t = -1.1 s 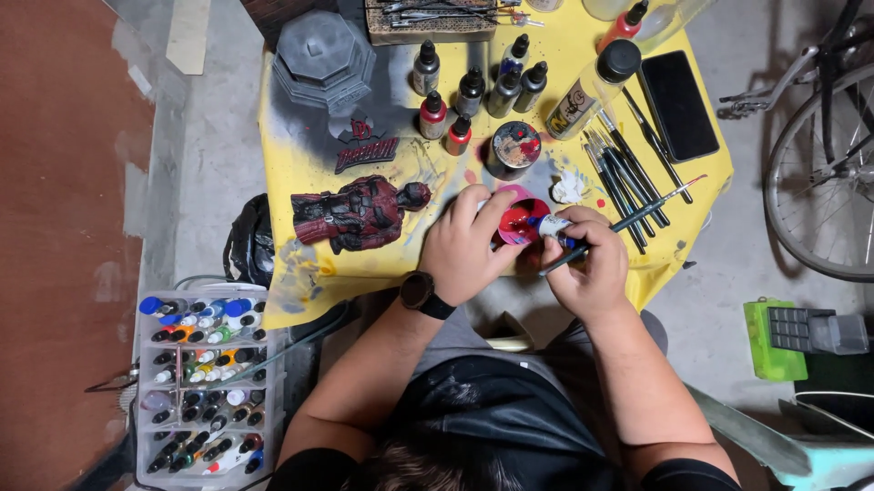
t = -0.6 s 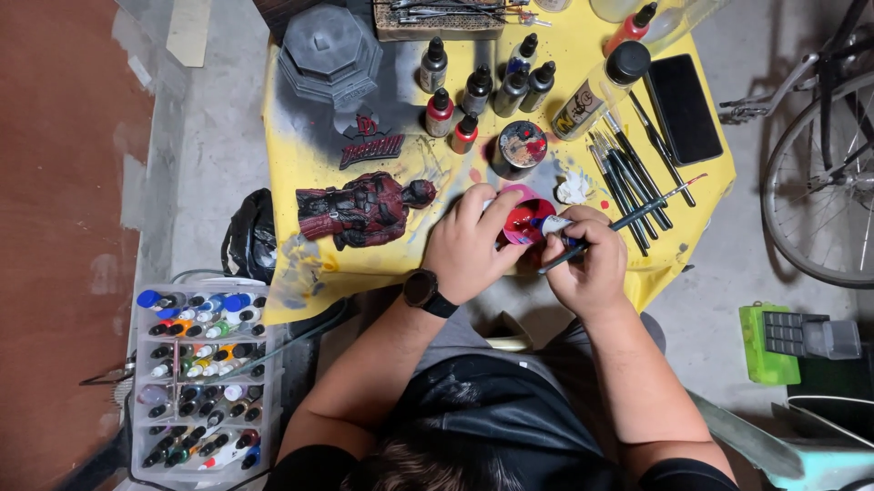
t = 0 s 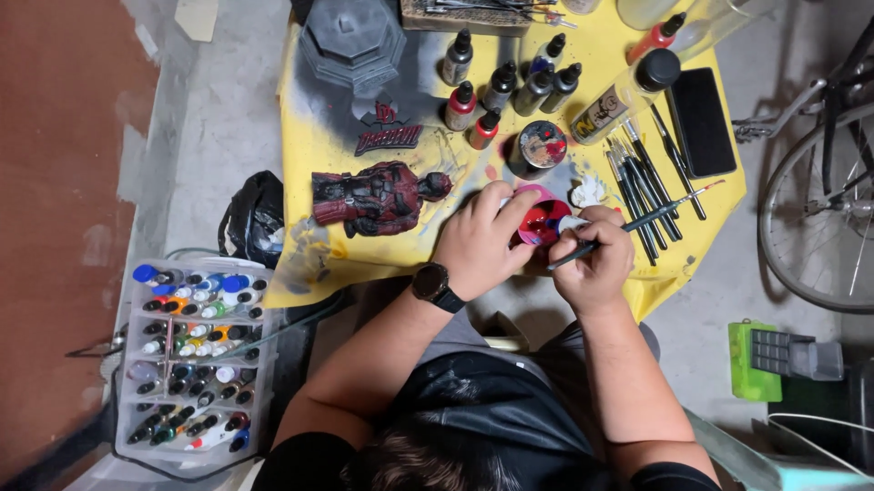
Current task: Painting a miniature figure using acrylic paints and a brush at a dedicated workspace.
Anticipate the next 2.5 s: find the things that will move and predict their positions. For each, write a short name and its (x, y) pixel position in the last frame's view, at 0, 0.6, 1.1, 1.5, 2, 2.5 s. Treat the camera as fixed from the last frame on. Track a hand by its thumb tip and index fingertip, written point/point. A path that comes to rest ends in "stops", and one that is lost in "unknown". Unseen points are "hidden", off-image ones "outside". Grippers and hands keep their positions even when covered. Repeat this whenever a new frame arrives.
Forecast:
small pink paint-mixing cup: (544, 222) (542, 221) (543, 220) (538, 210) (533, 199) (533, 199)
white dropper bottle with blue cap: (569, 226) (568, 227) (569, 226) (574, 230) (612, 249) (560, 291)
dark-handled paintbrush with red tip: (634, 225) (629, 224) (630, 223) (638, 223) (652, 271) (623, 317)
left hand: (524, 237)/(535, 193) (521, 239)/(533, 194) (522, 238)/(533, 194) (533, 241)/(525, 185) (569, 280)/(561, 233) (573, 309)/(568, 272)
right hand: (569, 228)/(584, 234) (572, 229)/(580, 238) (572, 228)/(580, 237) (583, 228)/(602, 234) (627, 263)/(642, 257) (576, 319)/(578, 305)

